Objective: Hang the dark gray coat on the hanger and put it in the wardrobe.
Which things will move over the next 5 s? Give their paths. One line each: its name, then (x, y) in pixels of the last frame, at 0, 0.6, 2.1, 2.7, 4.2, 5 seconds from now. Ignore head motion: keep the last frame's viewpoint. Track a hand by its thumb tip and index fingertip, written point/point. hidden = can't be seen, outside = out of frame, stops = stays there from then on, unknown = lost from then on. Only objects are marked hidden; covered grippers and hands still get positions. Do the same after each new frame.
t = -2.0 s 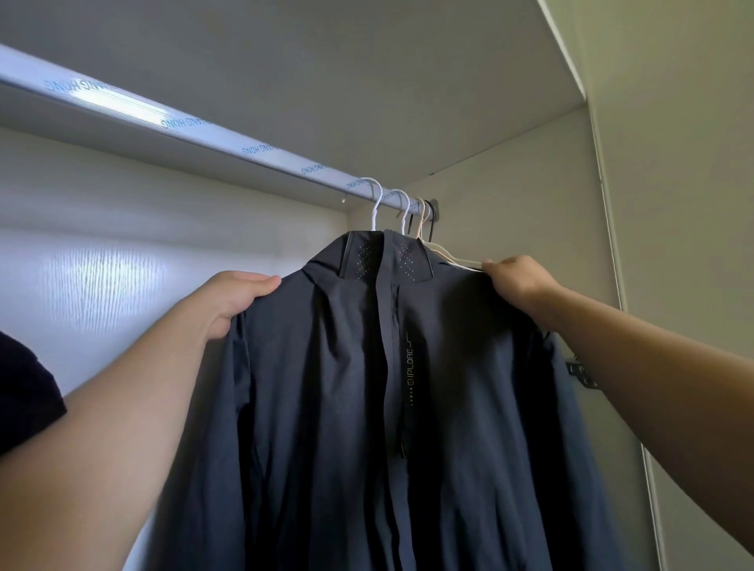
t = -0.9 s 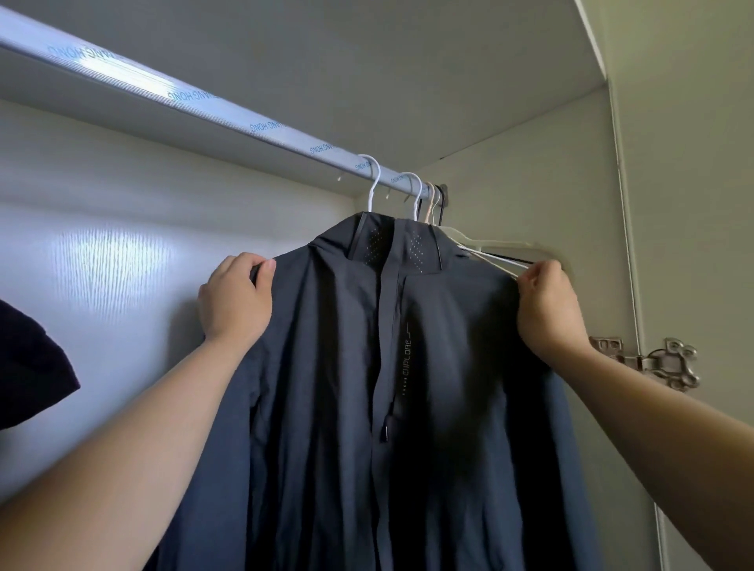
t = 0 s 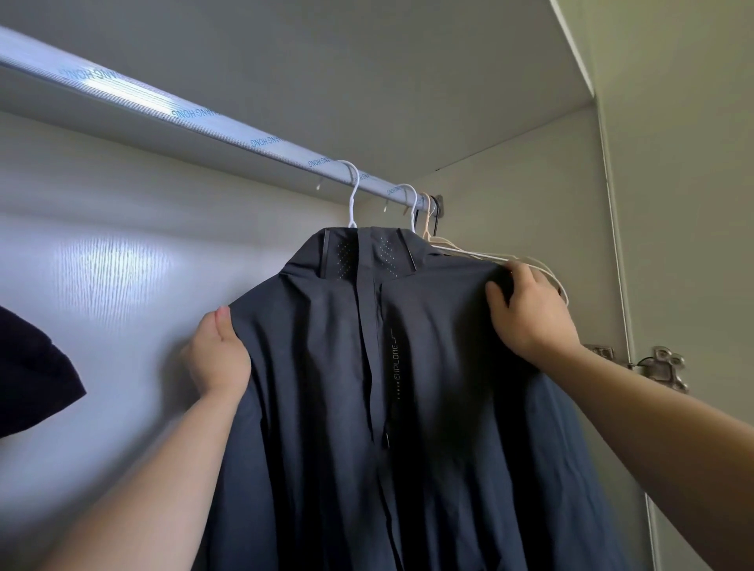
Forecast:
dark gray coat: (389, 400) (409, 404) (424, 367) (403, 368) hidden (381, 328)
white wire hanger: (352, 219) (357, 221) (351, 243) (344, 241) hidden (296, 209)
left hand: (217, 312)/(230, 339) (231, 338)/(247, 359) (330, 243)/(324, 282) (299, 273)/(305, 275) unknown
right hand: (496, 284)/(502, 272) (507, 260)/(504, 245) (425, 234)/(422, 258) (426, 264)/(426, 260) unknown

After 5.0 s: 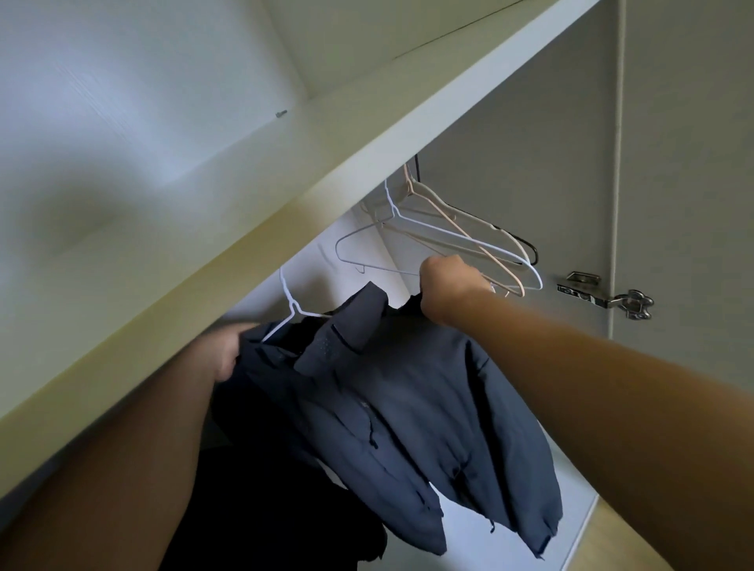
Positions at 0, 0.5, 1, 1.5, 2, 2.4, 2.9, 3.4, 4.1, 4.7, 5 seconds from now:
dark gray coat: (395, 406) (392, 418) (383, 422) (378, 403) (392, 419) (408, 448) outside outside hidden hidden hidden
white wire hanger: (293, 307) (289, 312) (292, 309) (292, 306) (274, 282) (287, 308) (177, 410) (135, 453) hidden hidden hidden
right hand: (436, 294)/(435, 290) (450, 298)/(442, 298) (445, 306)/(446, 309) (420, 327)/(439, 303) (421, 346)/(409, 321) (418, 376)/(433, 382) (297, 516)/(313, 515) (326, 497)/(353, 524) outside unknown

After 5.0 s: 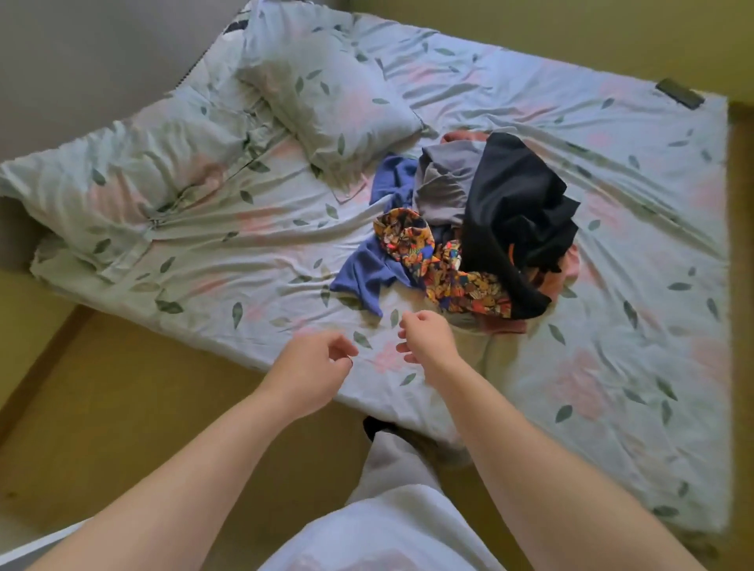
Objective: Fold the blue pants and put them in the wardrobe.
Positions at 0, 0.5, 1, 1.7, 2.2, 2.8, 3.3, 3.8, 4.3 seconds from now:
blue pants: (370, 266) (370, 266) (370, 266) (370, 266) (371, 271) (375, 283) (339, 311) (288, 389) (254, 348)
left hand: (347, 358)/(357, 354) (371, 350)/(381, 345) (368, 356)/(375, 352) (370, 336)/(376, 333) (353, 339)/(358, 333) (347, 314)/(351, 319) (292, 330)/(297, 339) (238, 358)/(255, 401) (200, 328)/(245, 316)
right hand: (408, 315)/(401, 328) (494, 299)/(510, 288) (498, 287)/(508, 288) (387, 313)/(377, 305) (378, 302)/(376, 305) (352, 377)/(362, 366) (377, 292)/(366, 307) (285, 293)/(268, 287) (286, 351)/(254, 329)

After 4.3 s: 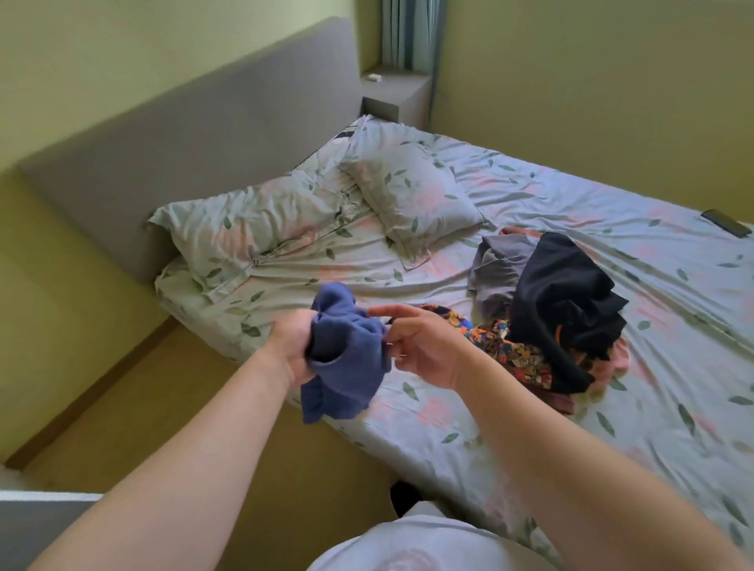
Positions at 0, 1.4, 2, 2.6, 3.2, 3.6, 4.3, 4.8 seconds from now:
blue pants: (345, 351) (188, 352) (215, 374) (205, 361) (265, 371) (247, 357) (213, 373) (218, 380)
left hand: (327, 317)/(352, 319) (146, 295)/(166, 265) (28, 325)/(50, 287) (140, 328)/(156, 244) (193, 309)/(185, 291) (228, 318)/(227, 306) (114, 278)/(106, 275) (183, 308)/(135, 232)
right hand: (386, 344)/(366, 324) (237, 298)/(241, 279) (188, 294)/(230, 281) (209, 291)/(156, 267) (257, 247)/(202, 257) (264, 235)/(211, 246) (239, 276)/(215, 263) (166, 230)/(161, 222)

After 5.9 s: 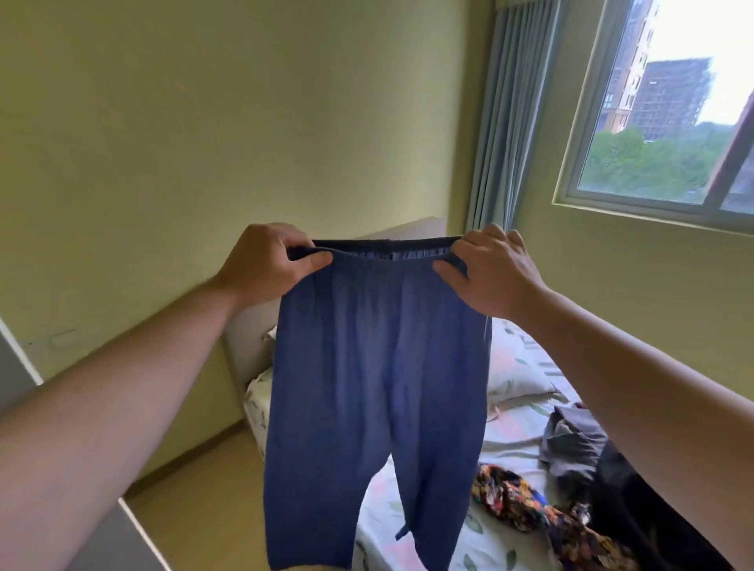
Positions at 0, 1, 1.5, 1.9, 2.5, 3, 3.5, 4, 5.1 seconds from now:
blue pants: (379, 383) (376, 423) (360, 419) (375, 428) (363, 444) (344, 434) (358, 450) (387, 433) (407, 299)
left hand: (328, 257)/(314, 265) (309, 248)/(330, 258) (350, 279)/(352, 292) (374, 359)/(362, 287) (347, 319)/(354, 315) (340, 285)/(342, 289) (331, 338)/(337, 331) (360, 340)/(362, 346) (383, 292)/(384, 287)
right hand: (441, 261)/(459, 265) (410, 332)/(372, 336) (395, 284)/(404, 302) (375, 282)/(399, 303) (406, 320)/(414, 311) (386, 300)/(403, 305) (393, 336)/(402, 335) (404, 328)/(407, 326) (422, 286)/(422, 280)

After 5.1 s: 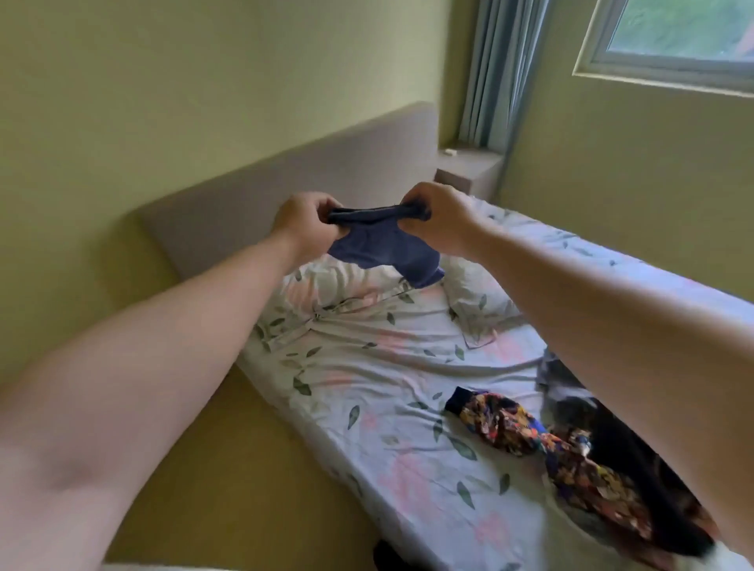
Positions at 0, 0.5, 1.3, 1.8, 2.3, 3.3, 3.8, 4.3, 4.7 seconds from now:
blue pants: (383, 241) (373, 430) (370, 526) (380, 441) (380, 418) (380, 418) (380, 376) (378, 383) (378, 403)
left hand: (346, 233)/(346, 224) (336, 512)/(340, 508) outside (358, 438)/(357, 435) (362, 378)/(361, 378) (368, 378)/(368, 374) (366, 336)/(366, 331) (358, 378)/(363, 371) (347, 432)/(356, 425)
right hand: (404, 220)/(404, 210) (398, 502)/(399, 497) outside (401, 440)/(396, 437) (392, 379)/(391, 380) (394, 379)/(395, 379) (394, 339)/(395, 336) (394, 379)/(392, 373) (398, 441)/(393, 430)

